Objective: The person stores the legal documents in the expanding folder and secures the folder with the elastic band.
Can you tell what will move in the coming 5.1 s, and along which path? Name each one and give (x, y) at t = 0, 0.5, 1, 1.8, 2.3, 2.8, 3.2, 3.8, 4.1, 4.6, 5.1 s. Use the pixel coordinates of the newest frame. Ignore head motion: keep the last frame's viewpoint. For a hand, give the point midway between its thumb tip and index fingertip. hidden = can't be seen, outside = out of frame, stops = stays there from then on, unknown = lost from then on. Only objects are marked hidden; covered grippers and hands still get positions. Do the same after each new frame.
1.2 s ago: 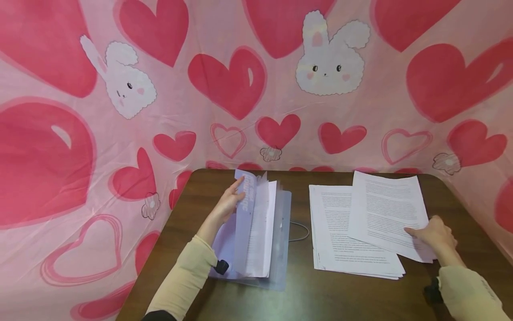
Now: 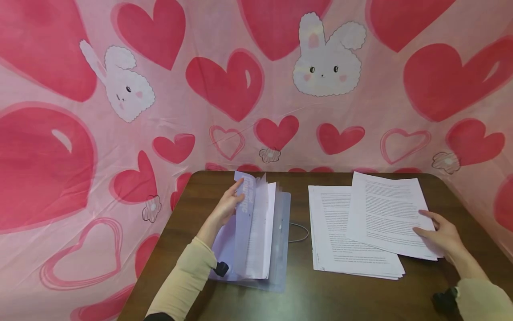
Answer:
stack of printed documents: (390, 215) (391, 215) (392, 214) (386, 205) (370, 206) (355, 212) (349, 215) (335, 222) (326, 228) (321, 234) (308, 230)
right hand: (424, 219) (430, 218) (432, 216) (422, 207) (405, 208) (393, 211) (385, 215) (370, 222) (362, 226) (352, 229) (335, 224)

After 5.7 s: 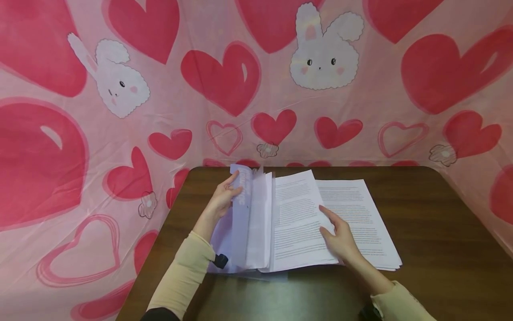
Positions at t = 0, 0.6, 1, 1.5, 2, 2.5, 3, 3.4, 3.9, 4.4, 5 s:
stack of printed documents: (297, 221) (291, 215) (286, 216) (282, 216) (283, 216) (283, 219) (279, 220) stops
right hand: (323, 218) (318, 214) (305, 216) (291, 220) (291, 220) (287, 222) (277, 226) (275, 228) (275, 230) (283, 228) (322, 215)

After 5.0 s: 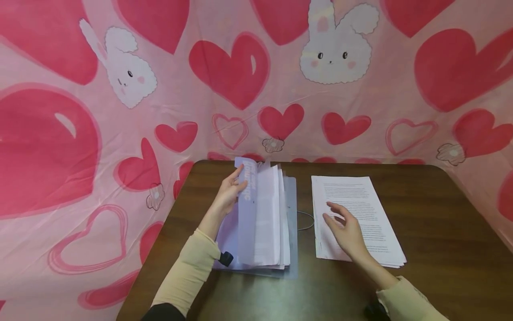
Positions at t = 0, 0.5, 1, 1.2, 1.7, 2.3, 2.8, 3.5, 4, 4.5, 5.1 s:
stack of printed documents: (353, 218) (353, 218) (353, 218) (353, 218) (353, 218) (351, 218) (352, 219) (352, 223) (356, 219) (354, 213) (331, 227)
right hand: (327, 211) (373, 207) (383, 215) (386, 215) (382, 223) (380, 223) (380, 211) (378, 217) (384, 216) (386, 211) (360, 219)

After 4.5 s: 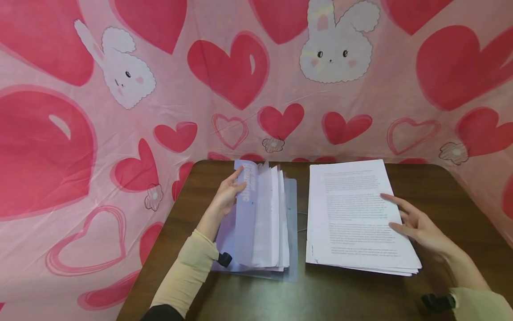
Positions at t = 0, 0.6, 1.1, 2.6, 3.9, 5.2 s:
stack of printed documents: (355, 214) (332, 228) (315, 224) (302, 222) (286, 222) (287, 223)
left hand: (243, 175) (241, 174) (245, 176) (243, 176) (245, 177) (259, 179)
right hand: (387, 212) (361, 220) (339, 216) (315, 219) (288, 216) (284, 223)

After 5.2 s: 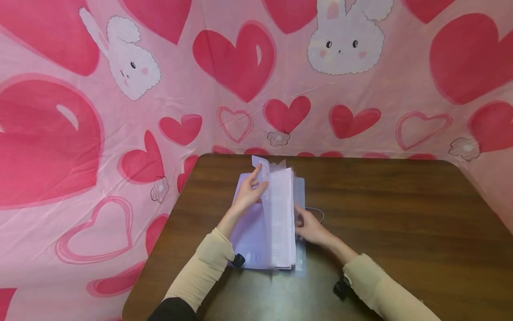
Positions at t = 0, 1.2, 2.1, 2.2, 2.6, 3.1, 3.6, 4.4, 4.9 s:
left hand: (264, 174) (295, 185) (281, 215) (269, 214) (244, 212) stops
right hand: (289, 218) (296, 247) (299, 252) (299, 252) (299, 252) (309, 236) (326, 224) (298, 214) (291, 218)

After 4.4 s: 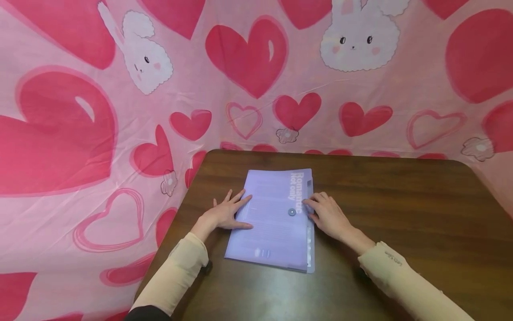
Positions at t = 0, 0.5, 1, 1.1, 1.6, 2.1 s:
right hand: (306, 212) (300, 215) (289, 218) stops

